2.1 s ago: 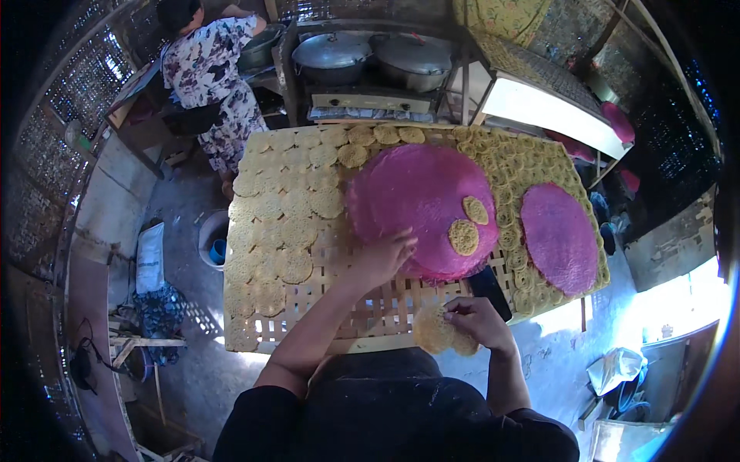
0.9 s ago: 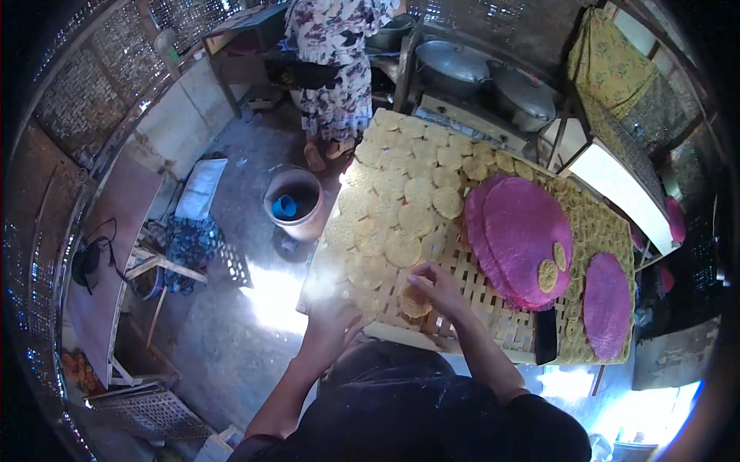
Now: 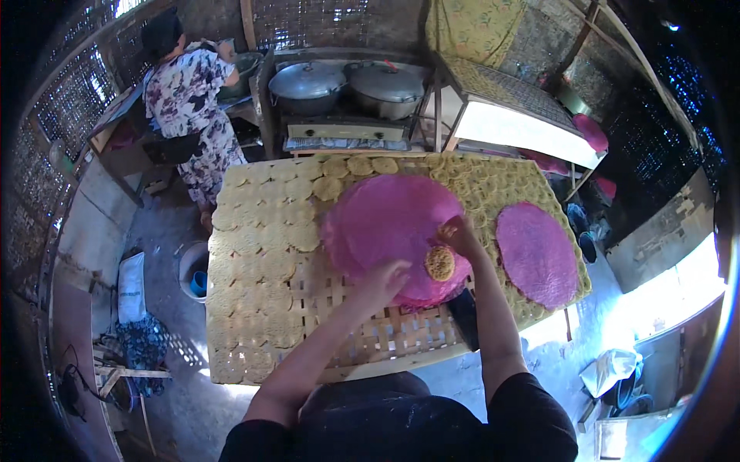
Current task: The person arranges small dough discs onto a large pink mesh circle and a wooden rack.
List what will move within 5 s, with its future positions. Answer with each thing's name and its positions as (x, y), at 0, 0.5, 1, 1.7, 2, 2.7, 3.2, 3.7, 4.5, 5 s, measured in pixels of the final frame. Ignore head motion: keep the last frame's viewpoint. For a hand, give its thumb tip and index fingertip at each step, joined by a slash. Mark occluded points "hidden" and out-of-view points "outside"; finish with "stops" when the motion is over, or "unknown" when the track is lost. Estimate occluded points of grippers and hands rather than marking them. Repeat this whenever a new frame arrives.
pink mesh circle: (397, 234) (392, 235) (354, 300) (358, 295) (378, 275) (400, 239) (400, 239) (399, 240) (532, 250) (540, 260)
yellow dough disc: (446, 233) (497, 242) (329, 340) (278, 364) hidden hidden hidden hidden hidden hidden
yellow dough disc: (439, 263) (437, 277) (228, 310) (221, 335) (240, 314) (317, 286) (306, 278) (308, 270) (304, 270) (303, 265)
left hand: (403, 282)/(404, 265) (427, 278)/(424, 268) (224, 320)/(215, 313) (215, 337)/(208, 327) (232, 319)/(224, 307) (306, 294)/(295, 286) (297, 283)/(289, 276) (304, 282)/(305, 267) (293, 266)/(288, 260) (384, 265)/(381, 249)
right hand: (442, 229)/(449, 224) (510, 240)/(501, 234) (346, 333)/(344, 317) (392, 266)/(409, 241) (454, 240)/(455, 233) (502, 228)/(509, 223) (463, 221)/(466, 222) (444, 239)/(452, 224) (582, 259)/(584, 255) (441, 262)/(441, 248)

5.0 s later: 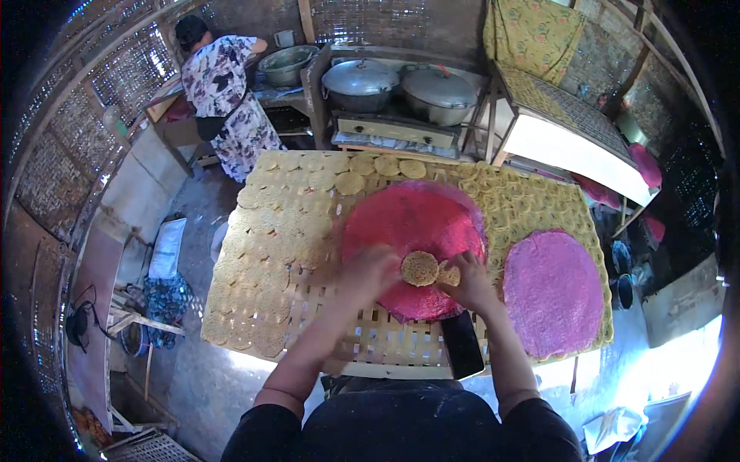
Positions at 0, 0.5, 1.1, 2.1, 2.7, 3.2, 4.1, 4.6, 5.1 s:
red mesh circle: (413, 245) (413, 245) (413, 245) (495, 207) (565, 289) stops
yellow dough disc: (420, 268) (402, 280) (272, 306) (301, 313) hidden hidden hidden hidden hidden
yellow dough disc: (447, 275) (443, 282) (310, 280) (305, 284) hidden hidden hidden hidden hidden
yellow dough disc: hidden hidden hidden (433, 250) (436, 250) (331, 309) (297, 350) (294, 345) hidden
yellow dough disc: hidden hidden hidden (426, 283) (426, 283) (366, 314) (375, 324) stops
yellow dough disc: hidden hidden hidden hidden hidden (431, 252) (413, 213) (384, 183) (379, 182)
left hand: (388, 269)/(388, 251) (389, 281)/(383, 268) (267, 307)/(253, 298) (295, 305)/(292, 297) (430, 251)/(435, 234) (320, 302)/(319, 293) (282, 361)/(285, 355) (281, 344)/(282, 333) (356, 277)/(349, 255)
right hand: (449, 279)/(453, 263) (443, 281)/(449, 270) (320, 285)/(318, 265) (537, 241)/(536, 237) (602, 299)/(614, 301) (446, 259)/(445, 248) (423, 207)/(426, 199) (392, 179)/(394, 172) (408, 197)/(409, 190)

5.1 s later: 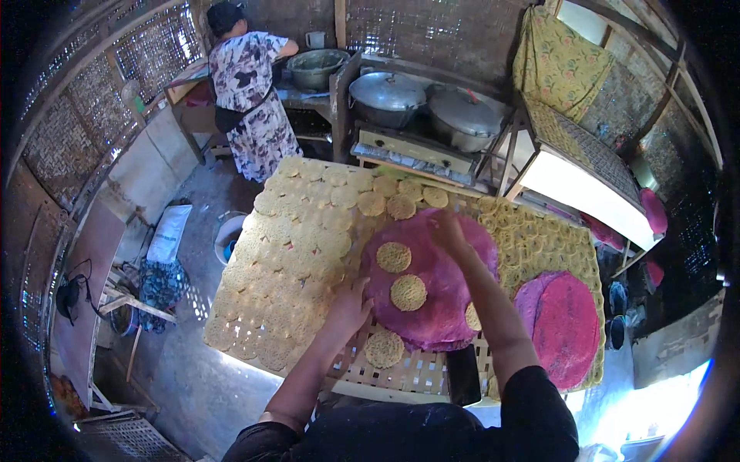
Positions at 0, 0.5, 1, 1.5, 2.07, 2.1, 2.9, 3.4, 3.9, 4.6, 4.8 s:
pink mesh circle: (428, 277) (428, 277) (428, 277) (428, 277) (428, 277) (428, 277) (428, 277) (428, 277) (439, 274) (441, 276) (466, 273)
yellow dough disc: (408, 292) (408, 292) (411, 294) (388, 212) (356, 228) (356, 228) (361, 226) stops
yellow dough disc: (393, 256) (393, 256) (393, 256) (393, 256) (393, 256) (393, 256) (393, 256) (393, 256) (393, 256) (393, 256) (436, 217)
yellow dough disc: (467, 256) (467, 256) (467, 256) (467, 256) (467, 256) (467, 256) (467, 256) (467, 256) (467, 256) (467, 256) (478, 242)
yellow dough disc: (486, 283) (486, 283) (486, 283) (486, 283) (486, 283) (486, 283) (486, 283) (486, 283) (486, 283) (486, 283) (502, 257)
yellow dough disc: (473, 316) (473, 316) (473, 316) (473, 316) (473, 316) (473, 316) (473, 316) (473, 316) (473, 316) (473, 316) (501, 289)
left hand: (371, 300)/(367, 278) (375, 292)/(365, 270) (381, 273)/(362, 255) (389, 284)/(383, 273) (384, 283)/(377, 275) (385, 283)/(378, 273) (389, 286)/(379, 271) (381, 277)/(370, 265) (376, 263)/(363, 248) (384, 255)/(376, 237) (421, 232)/(412, 216)
right hand: (428, 225)/(430, 219) (411, 200)/(417, 196) (417, 291)/(424, 277) (394, 218)/(394, 206) (398, 261)/(396, 258) (397, 252)/(395, 249) (381, 229)/(375, 222) (503, 276)/(505, 276) (486, 270)/(489, 272) (480, 280)/(482, 277) (508, 257)/(506, 256)

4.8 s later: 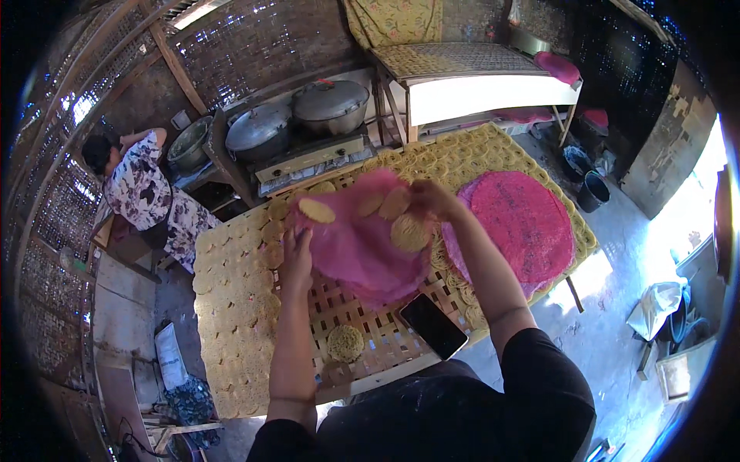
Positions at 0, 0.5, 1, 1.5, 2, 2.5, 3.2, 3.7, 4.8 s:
pink mesh circle: (362, 240) (404, 226) stops
yellow dough disc: (345, 343) (345, 343) (353, 348) (269, 304) (293, 297) stops
yellow dough disc: (316, 210) (364, 235) (316, 249) (283, 274) stops
yellow dough disc: (370, 204) (418, 192) (418, 192) (418, 192) (418, 192) (411, 181) (299, 243) stops
yellow dough disc: (395, 203) (446, 202) (446, 202) (446, 202) (446, 202) (446, 202) (446, 202) (467, 180) (309, 263)
yellow dough disc: (409, 232) (460, 226) (460, 226) (460, 226) (460, 226) (460, 226) (460, 226) (460, 226) (466, 230)
left hand: (310, 230)/(302, 221) (358, 266)/(349, 252) (352, 349)/(345, 335) (276, 311)/(268, 300) (294, 314)/(294, 303) (275, 323)/(272, 316) (261, 352)/(259, 344) (283, 333)/(282, 326) (354, 304)/(354, 293)
right hand: (410, 199)/(410, 199) (458, 198)/(462, 190) (321, 241)/(319, 230) (304, 267)/(296, 254) (447, 182)/(445, 175) (406, 183)/(411, 180) (341, 222)/(340, 215) (464, 173)/(461, 176) (477, 221)/(471, 212)

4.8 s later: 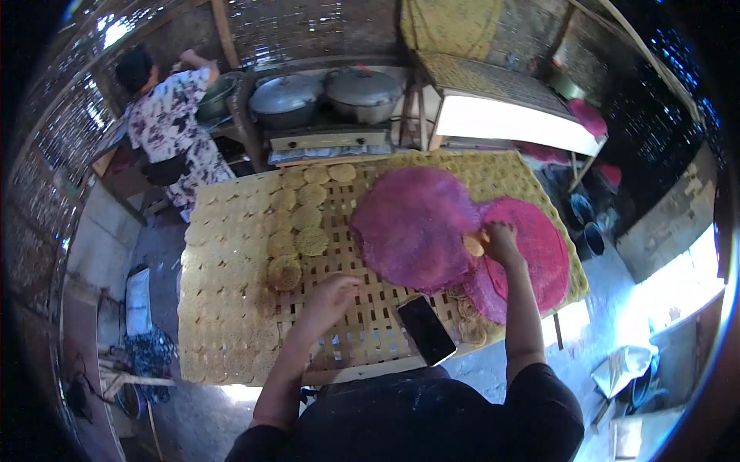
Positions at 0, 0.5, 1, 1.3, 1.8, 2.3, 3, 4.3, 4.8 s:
pink mesh circle: (414, 228) (414, 228) (413, 226) (422, 227) (533, 265) (520, 258) stops
yellow dough disc: (473, 245) (311, 266) stops
yellow dough disc: hidden hidden hidden hidden (414, 237) (316, 272) (289, 300) hidden (286, 304)
yellow dough disc: hidden hidden hidden hidden (469, 227) (453, 226) (312, 275) (313, 297) (313, 297)
yellow dough disc: hidden hidden hidden hidden (417, 198) (417, 198) (417, 198) (416, 197) (395, 257)
left hand: (354, 292)/(355, 281) (394, 302)/(388, 290) (364, 286)/(363, 264) (384, 253)/(383, 234) (398, 239)/(394, 221) (318, 271)/(311, 259) (285, 305)/(278, 296) (349, 255)/(346, 242) (391, 215)/(386, 208)
right hand: (484, 239)/(481, 229) (321, 258)/(317, 249) (450, 225)/(473, 211) (481, 216)/(491, 205) (532, 231)/(539, 222) (462, 220)/(461, 211) (323, 277)/(324, 269) (419, 200)/(419, 195) (410, 248)/(399, 253)

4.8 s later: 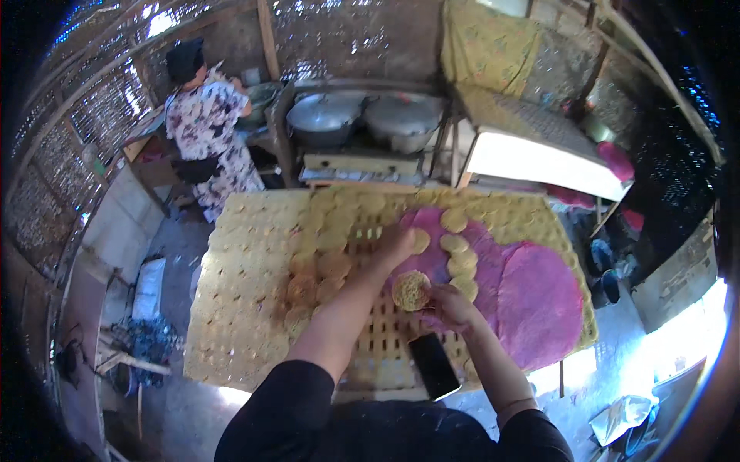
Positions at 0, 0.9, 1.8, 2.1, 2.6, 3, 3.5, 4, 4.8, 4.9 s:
yellow dough disc: (416, 240) (304, 357) (298, 355) (298, 355) (298, 355) (298, 355) (298, 355) hidden hidden hidden
yellow dough disc: (410, 290) (349, 325) (327, 347) (327, 347) (327, 347) (327, 347) hidden hidden hidden hidden
yellow dough disc: (443, 300) (443, 300) (440, 298) (430, 303) (306, 387) (305, 382) hidden hidden hidden hidden
yellow dough disc: (464, 288) (464, 288) (458, 287) (457, 311) (339, 385) stops
yellow dough disc: (453, 244) (453, 244) (453, 244) (453, 244) (453, 244) (453, 244) (453, 244) (400, 244) (371, 211) (367, 219)
yellow dough disc: (465, 256) (465, 256) (465, 256) (465, 256) (465, 256) (465, 256) (451, 253) (414, 252) (341, 289) (328, 287)
yellow dough disc: (461, 268) (461, 268) (461, 268) (461, 268) (461, 268) (461, 268) (461, 268) (414, 263) hidden hidden
left hand: (411, 247)/(407, 239) (302, 354)/(298, 341) (430, 297)/(430, 277) (421, 309)/(415, 295) (300, 384)/(292, 373) (301, 382)/(292, 367) (381, 340)/(378, 325) (362, 325)/(361, 305) (340, 292)/(336, 281) (329, 293)/(322, 280)
right hand: (427, 283)/(415, 287) (358, 331)/(358, 322) (470, 292)/(477, 285) (465, 316)/(468, 305) (348, 378)/(349, 367) (346, 378)/(348, 369) (456, 253)/(474, 249) (409, 241)/(408, 235) (375, 208)/(375, 210) (372, 214)/(374, 212)

